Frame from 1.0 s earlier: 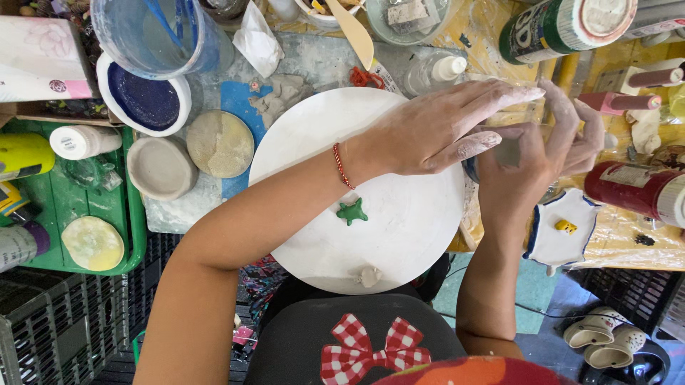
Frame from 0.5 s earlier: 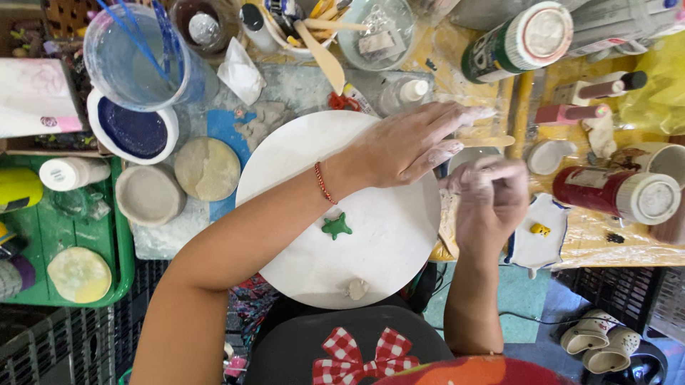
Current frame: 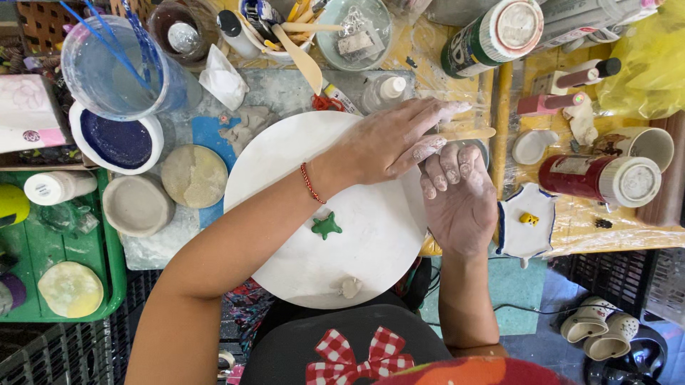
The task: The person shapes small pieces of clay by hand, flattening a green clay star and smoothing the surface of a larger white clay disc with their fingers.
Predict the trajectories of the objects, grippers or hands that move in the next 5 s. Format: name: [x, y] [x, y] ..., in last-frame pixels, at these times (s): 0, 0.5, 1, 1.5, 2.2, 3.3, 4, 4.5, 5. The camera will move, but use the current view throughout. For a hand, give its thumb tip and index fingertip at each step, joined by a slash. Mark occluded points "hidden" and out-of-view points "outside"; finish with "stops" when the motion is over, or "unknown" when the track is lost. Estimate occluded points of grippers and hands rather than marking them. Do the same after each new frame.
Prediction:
tiny piece of gray clay: hidden hidden [448, 199] [444, 186] [444, 186] [456, 168] [448, 152] [451, 148] [451, 138]
left hand: [438, 145]/[459, 102] [438, 144]/[457, 100] [439, 145]/[457, 98] [439, 146]/[457, 101] [437, 146]/[454, 101] [445, 176]/[461, 159] [439, 162]/[453, 147] [437, 156]/[449, 138] [437, 145]/[451, 129]
right hand: [475, 175]/[468, 175] [454, 190]/[470, 174] [445, 197]/[472, 175] [441, 181]/[469, 183] [440, 182]/[470, 193] [458, 169]/[490, 166] [450, 155]/[488, 161] [449, 146]/[490, 151] [445, 139]/[480, 150]

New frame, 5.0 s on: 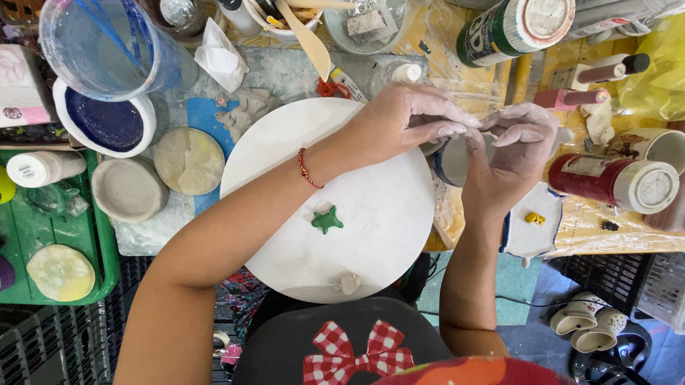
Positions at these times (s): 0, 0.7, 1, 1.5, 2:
left hand: [456, 137]/[473, 120] [455, 141]/[468, 131] [453, 135]/[470, 122] [449, 139]/[467, 127] [452, 138]/[450, 127]
right hand: [464, 130]/[501, 144] [464, 128]/[492, 147] [462, 131]/[487, 140] [463, 133]/[481, 120] [468, 149]/[476, 156]

